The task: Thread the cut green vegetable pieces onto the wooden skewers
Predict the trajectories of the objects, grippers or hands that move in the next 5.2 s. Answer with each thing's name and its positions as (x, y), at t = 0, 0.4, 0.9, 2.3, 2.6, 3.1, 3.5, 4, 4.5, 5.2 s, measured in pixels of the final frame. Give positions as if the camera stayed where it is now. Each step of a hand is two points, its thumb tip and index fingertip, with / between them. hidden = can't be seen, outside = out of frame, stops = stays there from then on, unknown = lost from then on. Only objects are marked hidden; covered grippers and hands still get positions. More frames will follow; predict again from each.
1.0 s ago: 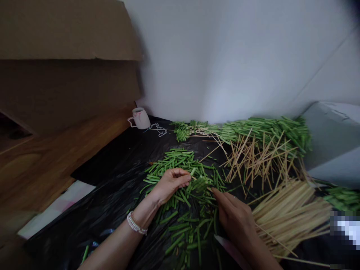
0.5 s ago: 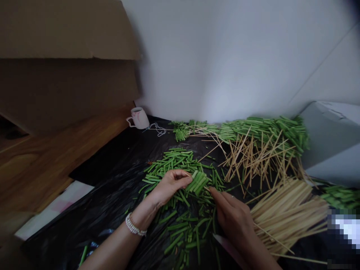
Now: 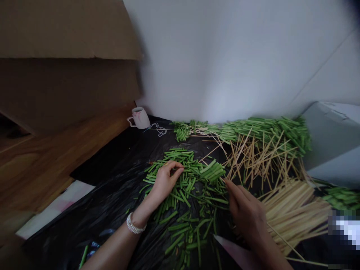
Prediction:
wooden skewer full of green pieces: (217, 174) (212, 178) (211, 179) (203, 186) (204, 186) (204, 185) (204, 185) (204, 185) (203, 185) (196, 170)
cut green vegetable piece: hidden hidden (182, 171) (190, 171) (191, 172) (192, 171) (192, 172) (193, 173) (194, 174) hidden
left hand: (184, 169)/(184, 170) (180, 173)/(181, 174) (182, 174)/(183, 173) (189, 173)/(189, 171) (189, 173)/(189, 172) (191, 174)/(191, 173) (191, 175)/(191, 173) (191, 175)/(192, 174) (193, 176)/(192, 175) (181, 162)/(183, 167)
right hand: (231, 192)/(224, 181) (229, 194)/(220, 184) (227, 194)/(218, 184) (224, 201)/(212, 190) (222, 201)/(210, 193) (222, 201)/(210, 193) (220, 200)/(210, 192) (219, 200)/(209, 192) (218, 200)/(208, 192) (235, 194)/(222, 180)

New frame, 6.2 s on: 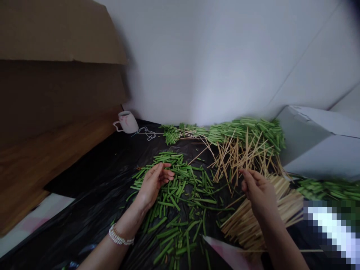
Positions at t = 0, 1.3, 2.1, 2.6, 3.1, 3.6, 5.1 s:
wooden skewer: hidden (234, 198) (217, 200) (208, 187) (207, 185) (206, 184) (202, 190)
cut green vegetable piece: hidden hidden hidden hidden (189, 194) (178, 171) (180, 175)
left hand: (165, 163)/(171, 166) (167, 165)/(169, 167) (186, 192)/(182, 188) (195, 205)/(195, 205) (189, 197)/(190, 192) (178, 177)/(180, 172) (179, 177)/(184, 175)
right hand: (244, 170)/(239, 171) (237, 196)/(231, 201) (231, 198)/(223, 192) (224, 198)/(216, 187) (221, 196)/(213, 183) (221, 197)/(213, 185) (215, 200)/(206, 191)

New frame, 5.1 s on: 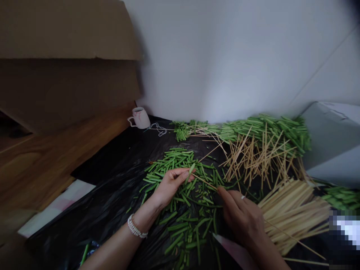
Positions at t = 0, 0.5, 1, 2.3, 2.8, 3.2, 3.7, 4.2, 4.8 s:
cut green vegetable piece: (191, 171) (193, 172) (194, 172) (204, 185) (203, 185) (202, 186) (201, 187) (201, 187) (202, 182)
cut green vegetable piece: hidden hidden hidden hidden hidden hidden hidden (184, 163) (188, 171)
left hand: (190, 173)/(195, 171) (193, 174)/(196, 173) (193, 175)/(193, 174) (203, 189)/(203, 190) (186, 170)/(187, 168) (183, 172)/(185, 168) (182, 170)/(183, 167) (183, 169)/(183, 162) (188, 173)/(190, 167)
right hand: (227, 199)/(218, 189) (225, 202)/(217, 191) (225, 200)/(215, 193) (221, 204)/(211, 197) (222, 201)/(213, 194) (222, 202)/(211, 195) (221, 202)/(211, 195) (220, 201)/(211, 194) (226, 200)/(213, 187)

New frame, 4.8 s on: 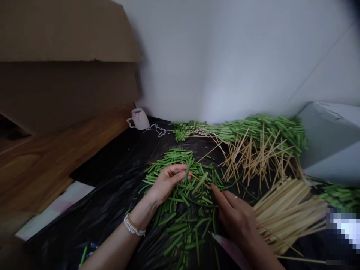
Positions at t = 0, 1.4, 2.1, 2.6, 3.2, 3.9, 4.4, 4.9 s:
cut green vegetable piece: (187, 172) (189, 173) (191, 181) (198, 185) (198, 188) (200, 182) stops
left hand: (187, 173)/(189, 167) (190, 177)/(189, 175) (192, 180)/(193, 179) (197, 185)/(198, 184) (198, 187)/(200, 188) (177, 177)/(172, 181) (165, 179)/(169, 180) (164, 176)/(164, 179)

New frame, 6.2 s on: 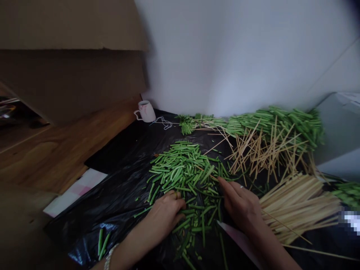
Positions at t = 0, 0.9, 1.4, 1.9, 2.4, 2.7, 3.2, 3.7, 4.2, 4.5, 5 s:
cut green vegetable piece: hidden (178, 174) (192, 158) (193, 163) (193, 155) (193, 155) (198, 157) (199, 158) (199, 159) (200, 160) (201, 163)
left hand: (183, 214)/(182, 218) (176, 183)/(177, 185) (195, 161)/(196, 160) (195, 166)/(194, 163) (193, 159)/(192, 155) (192, 158)/(192, 155) (197, 163)/(197, 157) (198, 164)/(199, 158) (198, 165)/(198, 160) (199, 166)/(199, 161) (200, 167)/(199, 163)
right hand: (228, 189)/(218, 178) (228, 189)/(219, 179) (229, 184)/(223, 175) (225, 184)/(221, 177) (227, 185)/(222, 174) (234, 185)/(223, 175) (232, 187)/(221, 175) (232, 186)/(222, 175) (231, 185)/(221, 175) (231, 186)/(222, 176) (232, 188)/(222, 178)

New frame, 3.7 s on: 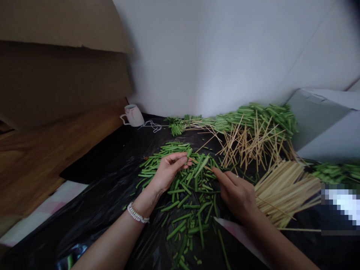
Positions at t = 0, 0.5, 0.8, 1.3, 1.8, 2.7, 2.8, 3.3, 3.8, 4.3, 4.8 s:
cut green vegetable piece: (202, 165) (203, 165) (203, 166) (203, 166) (202, 167) (208, 161) (209, 161) (206, 162) (203, 165) stops
cut green vegetable piece: (200, 164) (200, 164) (200, 165) (200, 165) (200, 166) (206, 159) (206, 159) (203, 160) (200, 163) stops
cut green vegetable piece: (189, 154) (189, 154) (190, 156) (192, 159) (196, 163) (203, 158) (203, 158) (200, 159) (198, 161) stops
cut green vegetable piece: hidden hidden hidden hidden hidden hidden (197, 181) (189, 158) (188, 154) (189, 155) (190, 157)
left hand: (188, 159)/(189, 155) (189, 160)/(188, 156) (190, 162)/(189, 158) (190, 162)/(189, 160) (196, 168)/(194, 165) (203, 187)/(193, 186) (201, 185)/(194, 186) (191, 160)/(189, 157) (188, 158)/(188, 156) (189, 159)/(188, 157) (191, 161)/(190, 160)

